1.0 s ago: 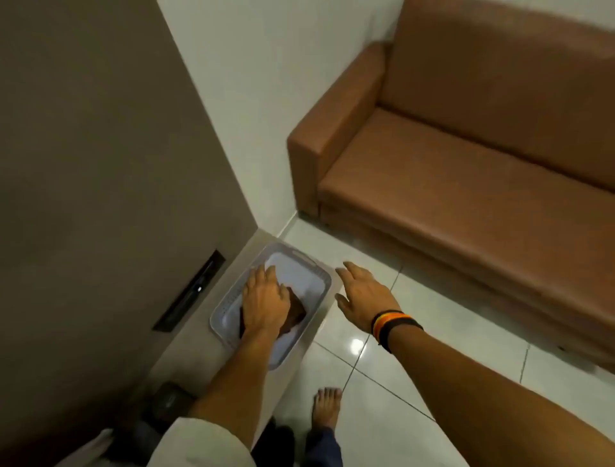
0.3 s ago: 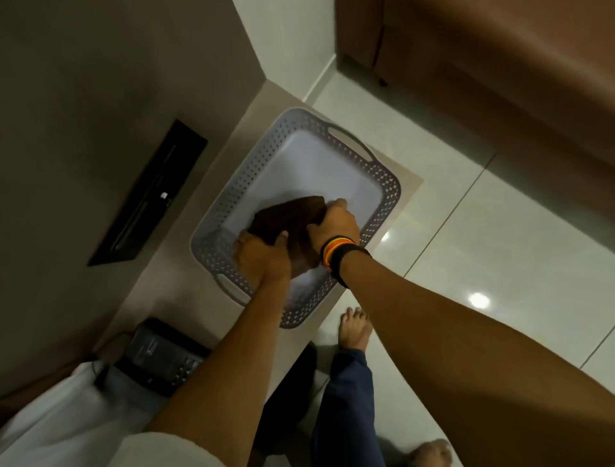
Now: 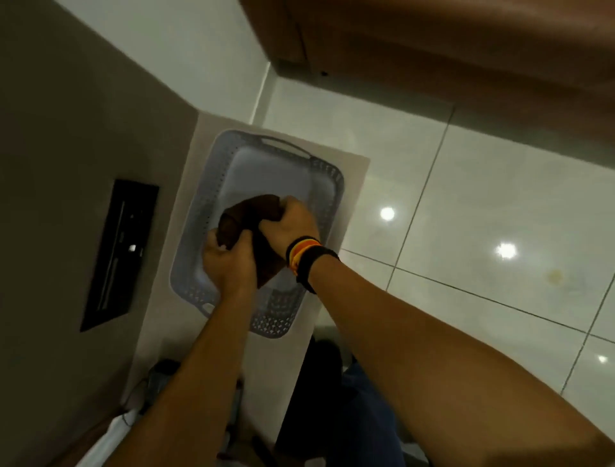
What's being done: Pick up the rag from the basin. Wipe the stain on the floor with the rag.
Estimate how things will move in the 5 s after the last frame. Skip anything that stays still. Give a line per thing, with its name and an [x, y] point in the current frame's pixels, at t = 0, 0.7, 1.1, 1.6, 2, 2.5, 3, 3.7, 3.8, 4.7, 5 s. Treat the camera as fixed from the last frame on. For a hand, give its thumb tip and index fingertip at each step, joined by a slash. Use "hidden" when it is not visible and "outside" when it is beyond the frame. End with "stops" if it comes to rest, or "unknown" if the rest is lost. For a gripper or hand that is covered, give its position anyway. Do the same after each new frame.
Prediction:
dark brown rag: [254, 234] [573, 321] [547, 365] [531, 346] [534, 308] [540, 297] [558, 284] [596, 277] [591, 261] [539, 289] [504, 284]
left hand: [248, 239]/[242, 232] [564, 312]/[554, 301] [545, 366]/[524, 350] [520, 296]/[526, 245] [509, 300]/[529, 242] [512, 299]/[528, 242] [509, 297]/[527, 241] [506, 296]/[524, 241] [505, 296]/[524, 241] [470, 287]/[465, 224] [463, 284]/[462, 224]
right hand: [265, 224]/[273, 217] [601, 331]/[607, 325] [574, 375]/[585, 369] [532, 332]/[552, 347] [517, 300]/[541, 291] [525, 289]/[546, 279] [545, 276]/[564, 265] [588, 261]/outside [578, 247]/[603, 241] [532, 273]/[557, 270] [489, 280]/[504, 265]

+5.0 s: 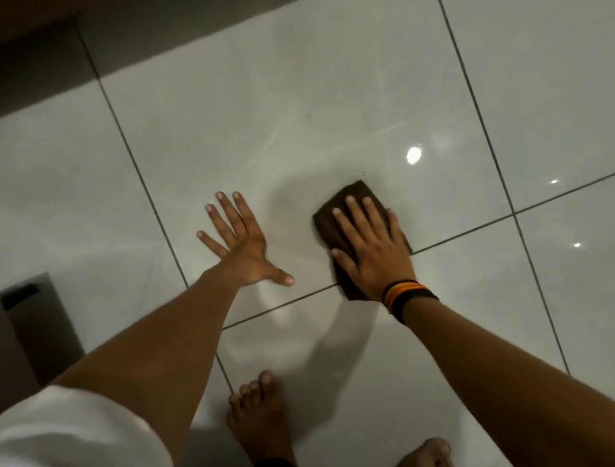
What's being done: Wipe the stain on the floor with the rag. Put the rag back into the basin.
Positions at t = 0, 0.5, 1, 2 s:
dark brown rag: [361, 239] [337, 223] [331, 221] outside
left hand: [303, 290]/[238, 201] [298, 285]/[234, 200] [294, 281]/[233, 198] unknown
right hand: [337, 249]/[342, 211] [312, 236]/[317, 196] [323, 223]/[354, 202] unknown

